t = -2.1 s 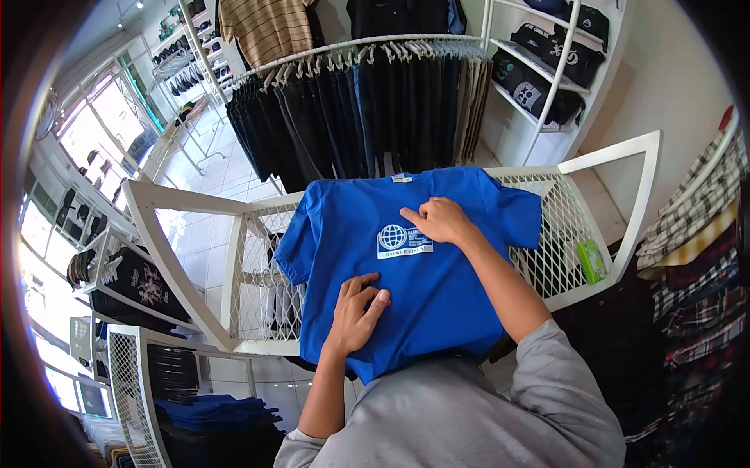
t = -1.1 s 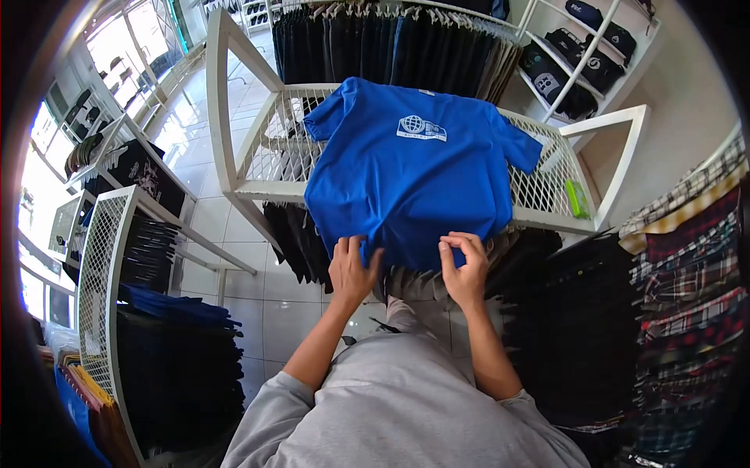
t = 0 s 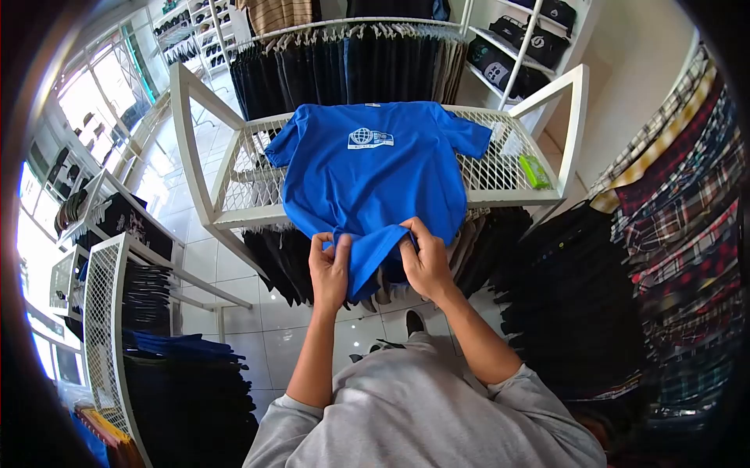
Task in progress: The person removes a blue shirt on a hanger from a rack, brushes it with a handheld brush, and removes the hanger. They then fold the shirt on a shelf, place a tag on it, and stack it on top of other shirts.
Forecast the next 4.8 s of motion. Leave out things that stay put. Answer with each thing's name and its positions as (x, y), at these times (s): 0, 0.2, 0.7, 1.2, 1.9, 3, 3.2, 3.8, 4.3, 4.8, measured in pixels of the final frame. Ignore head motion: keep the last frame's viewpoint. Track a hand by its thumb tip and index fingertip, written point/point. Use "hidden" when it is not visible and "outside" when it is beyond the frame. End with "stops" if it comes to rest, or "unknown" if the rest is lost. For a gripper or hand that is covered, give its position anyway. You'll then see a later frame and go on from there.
black clothes hanger: hidden hidden hidden hidden hidden (385, 213) (382, 222) (331, 334) (268, 360) (157, 350)
left hand: (347, 239)/(338, 244) (389, 287)/(357, 244) (319, 249)/(328, 225) (319, 223)/(324, 196) (330, 191)/(339, 181) (378, 234)/(380, 240) (400, 243)/(401, 249) (315, 373)/(318, 368) (261, 383)/(262, 378) (175, 354)/(162, 357)
right hand: (402, 237)/(400, 233) (403, 235)/(404, 229) (400, 248)/(396, 228) (403, 214)/(401, 196) (340, 212)/(353, 206) (425, 282)/(410, 288) (423, 295)/(410, 297) (440, 272)/(428, 255) (370, 325)/(357, 328) (219, 349)/(212, 344)

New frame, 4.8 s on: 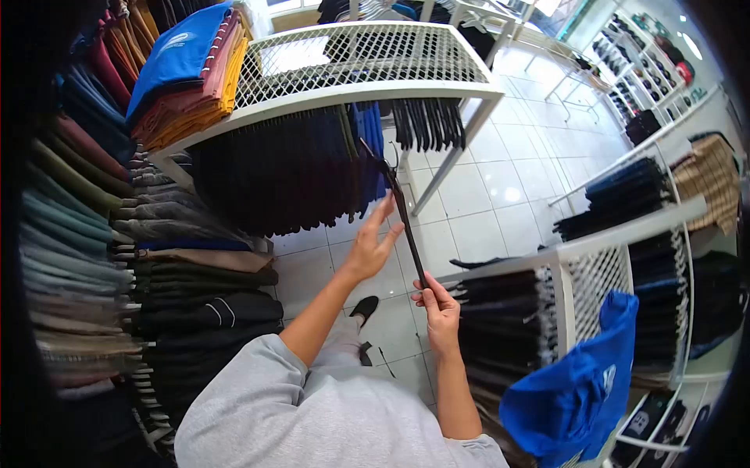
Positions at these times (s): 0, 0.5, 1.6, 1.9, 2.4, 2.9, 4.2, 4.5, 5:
blue t-shirt with white logo: (577, 392) (577, 392) (577, 392) (577, 392) (577, 392) (577, 392) (588, 401) (598, 409) (584, 389)
black clothes hanger: (390, 178) (372, 139) (383, 130) (390, 130) hidden hidden hidden hidden hidden
left hand: (401, 223)/(385, 191) (378, 174)/(374, 160) (380, 124)/(381, 119) (386, 125)/(387, 116) (411, 201)/(411, 194) (550, 315)/(555, 306) (559, 351)/(557, 348) (594, 363)/(597, 350) (634, 330)/(636, 324)
right hand: (424, 289)/(423, 272) (387, 204)/(388, 197) (388, 137)/(387, 134) (393, 140)/(394, 136) (448, 221)/(449, 215) (546, 382)/(551, 378) (548, 466)/(546, 467) (568, 465)/(570, 467) (626, 399)/(628, 400)

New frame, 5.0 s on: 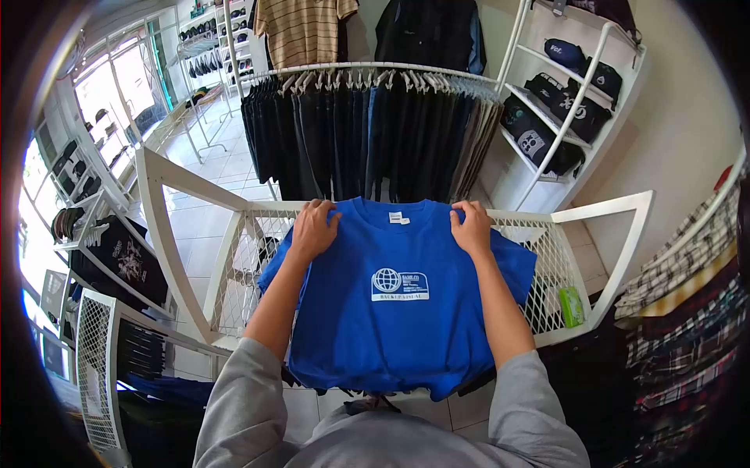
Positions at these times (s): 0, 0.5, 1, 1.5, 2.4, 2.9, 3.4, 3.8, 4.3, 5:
blue t-shirt with white logo: (396, 298) (393, 292) (392, 290) (428, 378) outside outside outside outside outside outside
left hand: (338, 215)/(333, 208) (325, 211)/(320, 208) (313, 198)/(313, 194) (230, 315)/(226, 302) outside (270, 457)/(265, 442) outside unknown
right hand: (453, 213)/(456, 208) (460, 213)/(463, 207) (469, 202)/(471, 199) (580, 259)/(577, 255) (618, 389)/(614, 379) (613, 399)/(610, 389) outside outside (530, 464)/(516, 467) (487, 466)/(485, 453)

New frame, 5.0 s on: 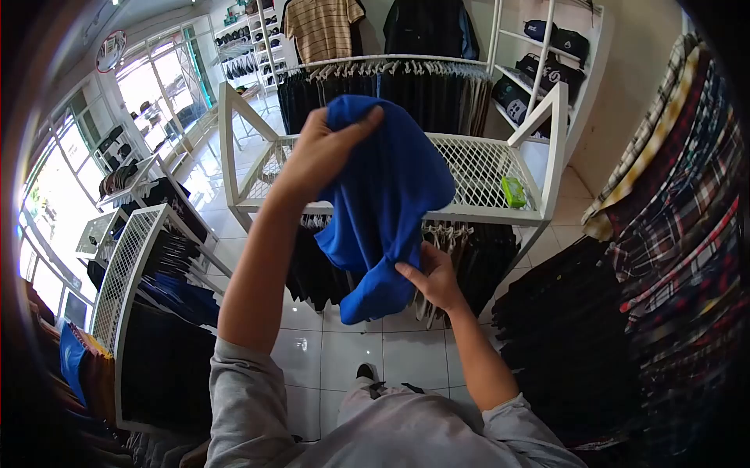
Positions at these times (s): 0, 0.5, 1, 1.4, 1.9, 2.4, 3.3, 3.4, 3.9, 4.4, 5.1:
blue t-shirt with white logo: (381, 205) (298, 200) (313, 213) (316, 206) (319, 198) (347, 135) (366, 161) (365, 173) (359, 191) (335, 164) (320, 164)
left hand: (382, 113)/(383, 120) (223, 89)/(234, 97) (204, 146)/(213, 154) (210, 152)/(217, 154) (211, 133)/(214, 135) (265, 51)/(261, 57) (280, 113)/(283, 117) (268, 136)/(274, 138) (288, 156)/(285, 147) (275, 171)/(270, 168) (270, 159)/(267, 156)
right hand: (398, 265)/(400, 256) (426, 269)/(428, 260) (500, 187)/(496, 181) (505, 156)/(498, 160) (510, 166)/(503, 167) (496, 81)/(495, 87) (471, 135)/(473, 133) (479, 149)/(477, 146) (470, 148)/(474, 148) (367, 147)/(369, 140) (302, 164)/(309, 154)

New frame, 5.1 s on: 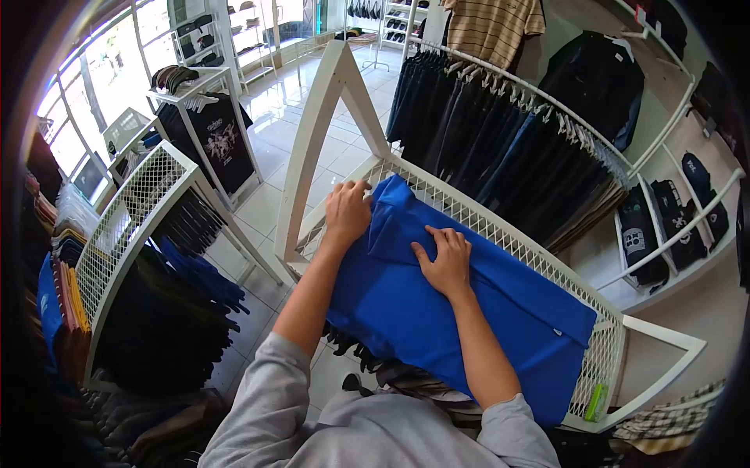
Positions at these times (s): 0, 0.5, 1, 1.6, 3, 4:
blue t-shirt with white logo: (451, 302) (466, 299) (463, 300) (463, 300) (455, 302) (509, 378)
left hand: (367, 198)/(364, 189) (379, 178)/(377, 171) (381, 176)/(374, 155) (398, 208)/(401, 186) (356, 370)/(355, 361) (314, 347)/(336, 344)
right hand: (414, 245)/(429, 228) (423, 250)/(438, 245) (440, 247)/(444, 247) (450, 235)/(458, 230) (436, 374)/(456, 364) (545, 425)/(552, 425)

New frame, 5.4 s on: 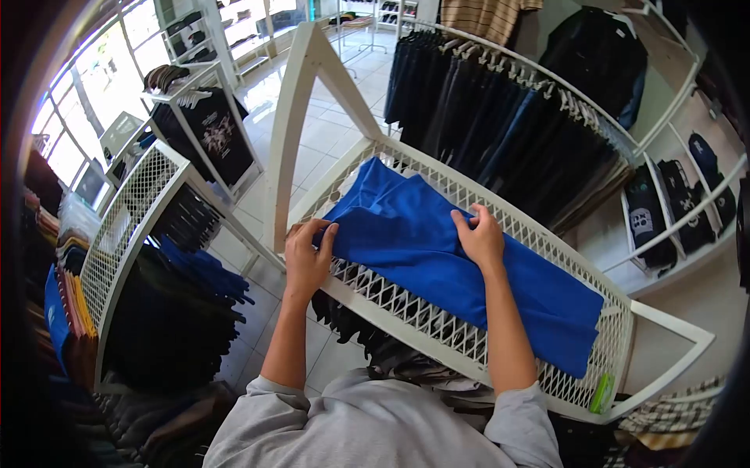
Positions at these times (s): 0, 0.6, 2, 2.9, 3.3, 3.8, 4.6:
blue t-shirt with white logo: (457, 257) (471, 268) (516, 294) (450, 242) (401, 233) (392, 231) (488, 223)
left hand: (335, 229)/(327, 222) (360, 227)/(355, 204) (573, 373)/(576, 367) (383, 255)/(387, 261) (320, 233)/(314, 233) (331, 230)/(309, 217) (385, 203)/(351, 148)
right hand: (454, 218)/(471, 208) (407, 246)/(408, 238) (592, 299)/(596, 294) (486, 161)/(481, 164) (377, 152)/(383, 153) (379, 164)/(387, 159) (577, 152)/(583, 143)

